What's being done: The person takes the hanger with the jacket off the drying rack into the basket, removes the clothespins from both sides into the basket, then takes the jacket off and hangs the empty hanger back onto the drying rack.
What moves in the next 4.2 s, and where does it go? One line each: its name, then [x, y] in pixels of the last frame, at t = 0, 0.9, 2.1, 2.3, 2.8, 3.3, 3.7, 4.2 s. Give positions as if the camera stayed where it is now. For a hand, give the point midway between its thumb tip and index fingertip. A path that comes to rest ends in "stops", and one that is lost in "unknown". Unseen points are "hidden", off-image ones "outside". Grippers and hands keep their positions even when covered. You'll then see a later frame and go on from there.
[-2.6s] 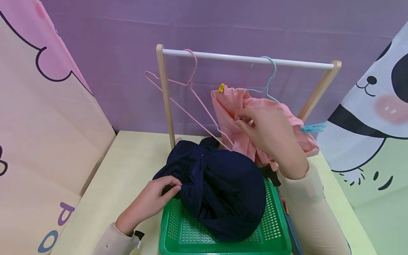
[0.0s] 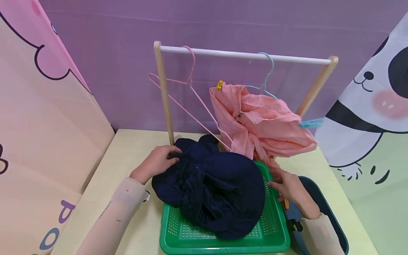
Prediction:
navy blue garment: [212, 187] [216, 194] [220, 195] [220, 200] [219, 199] [217, 197] [218, 196] [218, 191]
left hand: [176, 155] [200, 177] [208, 231] [200, 194] [191, 161] [189, 158] [193, 167] [217, 246]

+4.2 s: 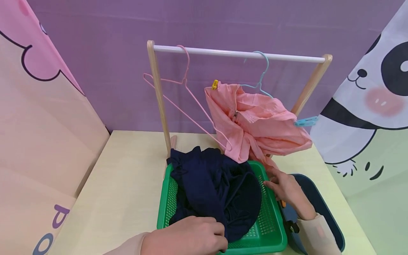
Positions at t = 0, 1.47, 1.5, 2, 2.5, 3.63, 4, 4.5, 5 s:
left hand: [215, 246] [205, 215] [205, 214] [192, 161] [186, 162] unknown

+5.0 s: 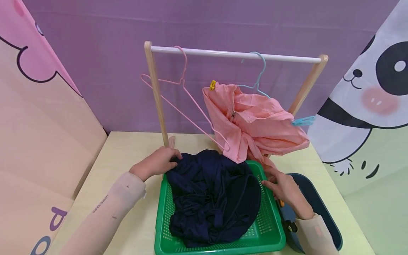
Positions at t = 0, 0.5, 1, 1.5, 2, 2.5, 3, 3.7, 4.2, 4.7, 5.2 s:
left hand: [175, 160] [194, 175] [202, 202] unknown

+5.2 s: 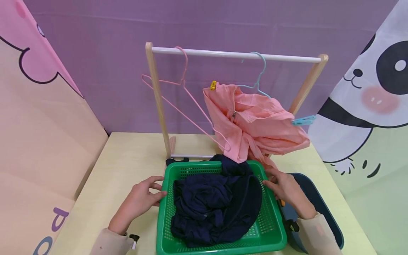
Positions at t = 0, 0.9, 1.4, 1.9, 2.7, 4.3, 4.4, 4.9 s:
right hand: [255, 175] [222, 162] [220, 163] [228, 169] [233, 207] unknown

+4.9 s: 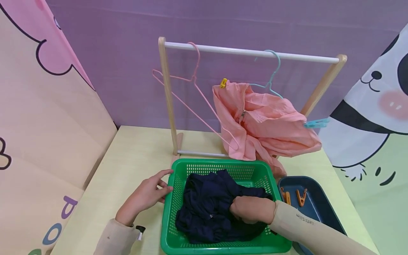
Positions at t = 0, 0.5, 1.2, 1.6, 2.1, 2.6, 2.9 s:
green plastic basket: [226, 206] [223, 200] stops
left hand: [169, 177] [169, 171] [167, 170] [172, 172] [201, 145] [228, 108] [226, 106]
right hand: [236, 215] [232, 210] [228, 205] [241, 198] [274, 172] [308, 137] [302, 135]

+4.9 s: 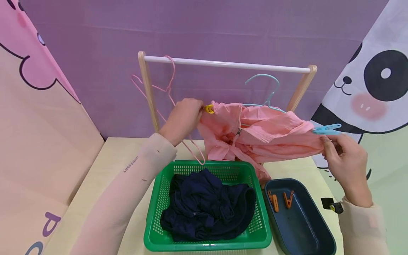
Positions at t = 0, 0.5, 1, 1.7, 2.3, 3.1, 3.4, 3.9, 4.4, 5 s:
pink jacket: [256, 133] [256, 145] [247, 157] [211, 166] [207, 171] stops
light blue hanger: [266, 103] [275, 121] [266, 141] [220, 167] [208, 168] stops
blue clothespin: [326, 130] [326, 140] [314, 149] [271, 169] [257, 182] [260, 179] [259, 178] [259, 180] [265, 177] [282, 184]
yellow clothespin: [209, 109] [208, 137] [204, 166] [161, 188] [155, 183] stops
left hand: [198, 112] [192, 142] [186, 172] [152, 188] [147, 186] stops
right hand: [313, 138] [310, 149] [300, 158] [264, 175] [252, 194] [257, 183] [256, 176] [257, 177] [264, 175] [277, 183]

